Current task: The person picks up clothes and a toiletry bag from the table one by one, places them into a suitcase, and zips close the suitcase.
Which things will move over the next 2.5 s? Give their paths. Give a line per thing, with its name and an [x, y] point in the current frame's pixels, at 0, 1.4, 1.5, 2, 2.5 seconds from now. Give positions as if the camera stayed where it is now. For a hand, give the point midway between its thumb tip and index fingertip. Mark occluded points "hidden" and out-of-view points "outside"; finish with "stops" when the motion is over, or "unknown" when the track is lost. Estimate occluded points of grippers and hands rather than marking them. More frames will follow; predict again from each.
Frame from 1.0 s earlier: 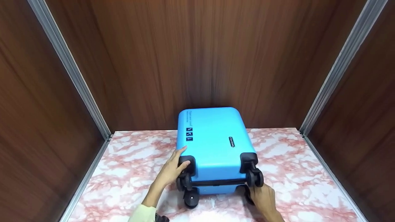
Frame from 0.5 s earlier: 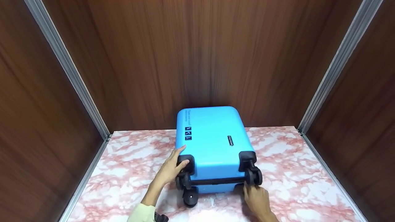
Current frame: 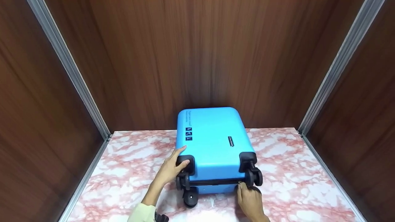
metal suitcase zipper pull: [239, 183] [207, 185] [206, 185] [197, 185] [192, 186]
right hand: [244, 185] [211, 189] [209, 190] [200, 189] [194, 189]

